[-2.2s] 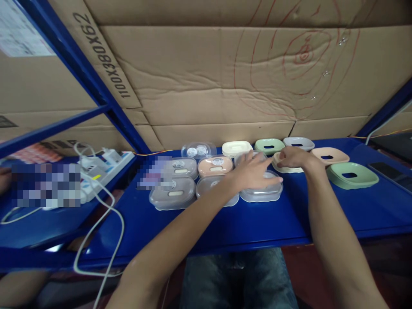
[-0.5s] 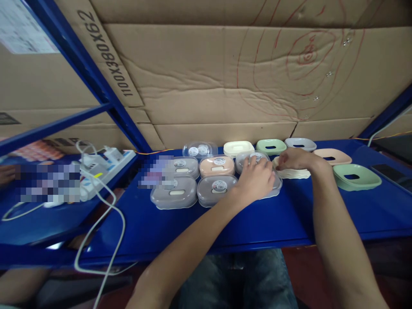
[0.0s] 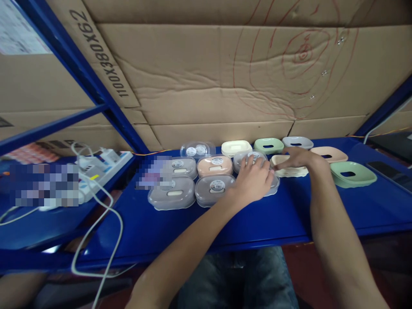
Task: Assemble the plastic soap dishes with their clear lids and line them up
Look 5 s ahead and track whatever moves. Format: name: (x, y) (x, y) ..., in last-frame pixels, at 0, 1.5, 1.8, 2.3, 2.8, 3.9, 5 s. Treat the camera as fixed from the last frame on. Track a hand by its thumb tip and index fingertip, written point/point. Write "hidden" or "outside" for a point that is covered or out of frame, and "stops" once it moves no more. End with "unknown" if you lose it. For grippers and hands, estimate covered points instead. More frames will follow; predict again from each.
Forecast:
green soap dish shell: (268, 145) (265, 145) (265, 145) (265, 122) (230, 142) (230, 144) (256, 133)
cream soap dish tray: (236, 148) (232, 146) (232, 146) (232, 145) (222, 158) hidden hidden
left hand: (272, 171)/(267, 166) (220, 139)/(226, 135) (214, 138)/(226, 135) (214, 136)/(227, 133) (220, 135)/(231, 137) (228, 144)/(219, 132) (212, 137)/(203, 132)

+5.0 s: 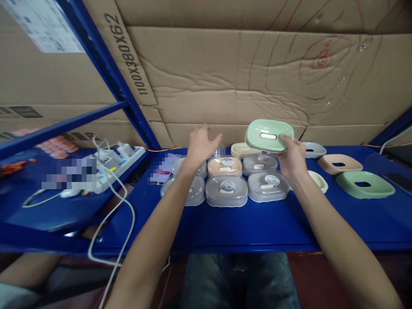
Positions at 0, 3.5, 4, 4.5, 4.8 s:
green soap dish shell: (269, 136) (251, 141) (255, 139) (294, 149) (289, 156)
clear lid with sticker: (211, 152) (246, 142) (255, 137) (293, 144) (289, 152)
left hand: (224, 137)/(216, 132) (238, 129)/(238, 124) (245, 128)/(242, 131) (289, 189)/(274, 161) (283, 199)/(272, 167)
right hand: (279, 134)/(279, 135) (259, 141)/(260, 135) (270, 134)/(268, 133) (305, 137)/(305, 140) (296, 148)/(297, 151)

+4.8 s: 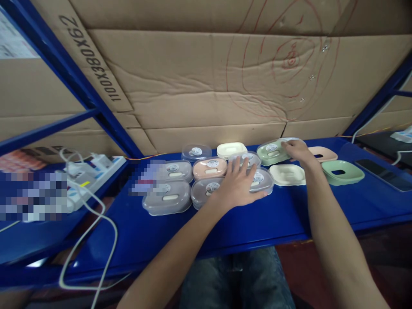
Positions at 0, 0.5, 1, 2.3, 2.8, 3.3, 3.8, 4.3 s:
cream soap dish tray: (287, 174) (287, 174) (287, 174) (288, 175) (289, 177) (320, 162) (263, 165) (244, 161)
left hand: (268, 195)/(257, 165) (264, 195)/(258, 165) (265, 194)/(258, 166) (201, 155)/(189, 147) (198, 154)/(188, 143) (198, 151)/(190, 146) (257, 158)/(255, 154) (235, 148)/(245, 143)
right hand: (279, 144)/(280, 147) (280, 150)/(277, 144) (275, 150)/(275, 146) (286, 180)/(289, 168) (288, 190)/(294, 178) (316, 174)/(327, 158) (260, 187)/(270, 148) (326, 179)/(332, 174)

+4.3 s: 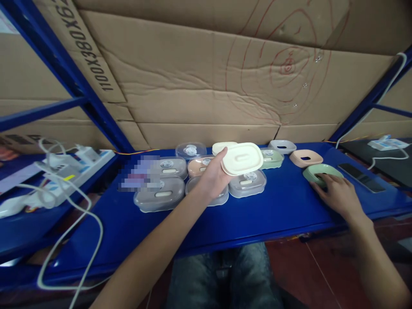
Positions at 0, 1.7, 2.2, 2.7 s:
green soap dish shell: (320, 175) (295, 181) stops
left hand: (232, 147)/(242, 142) (234, 153)/(234, 152) (227, 147)/(222, 143) (224, 146)/(219, 142)
right hand: (313, 180)/(318, 175) (305, 176)/(306, 182) unknown

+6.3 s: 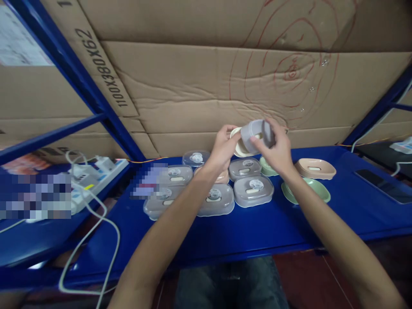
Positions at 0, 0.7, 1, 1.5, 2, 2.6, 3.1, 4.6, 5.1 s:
gray soap dish shell: (256, 136) (238, 155) (242, 156) (238, 158) (234, 160) (234, 161) (232, 163) (302, 135) (300, 149)
cream soap dish tray: (239, 142) (217, 153) (226, 148) (229, 144) hidden hidden hidden hidden hidden
left hand: (241, 131)/(238, 128) (236, 157)/(228, 147) (224, 150)/(233, 146) (217, 148)/(230, 144) (234, 157)/(228, 150) (231, 156)/(228, 151) (215, 151)/(228, 152) (229, 156)/(226, 155) (208, 158)/(207, 154)
right hand: (253, 138)/(264, 119) (225, 169)/(245, 134) (226, 171)/(246, 136) (223, 173)/(245, 138) (222, 174)/(237, 141) (221, 177)/(237, 143) (219, 181)/(234, 145) (305, 128)/(316, 131) (308, 147)/(316, 144)

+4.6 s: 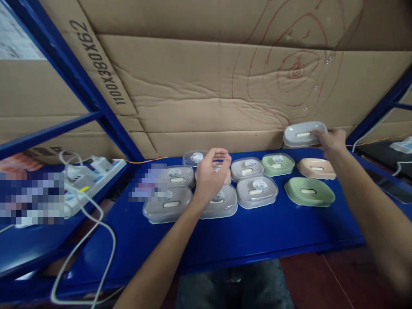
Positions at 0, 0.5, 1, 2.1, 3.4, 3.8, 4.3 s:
gray soap dish shell: (305, 134) (302, 148) (295, 135) (266, 145) (237, 161) (236, 166) (233, 167)
clear lid with sticker: (196, 158) (196, 158) (201, 157) (205, 154) (236, 165) (238, 168) (237, 169)
left hand: (233, 156)/(229, 154) (210, 158)/(209, 154) (206, 154)/(193, 152) (207, 147)/(200, 141) (224, 152)/(225, 146) (225, 155)/(227, 153) (223, 153)/(226, 151)
right hand: (308, 126)/(318, 130) (310, 146)/(318, 143) (306, 133)/(312, 134) (278, 139)/(282, 142) (242, 163)/(249, 150) (247, 159)/(249, 160) (242, 165)/(247, 162)

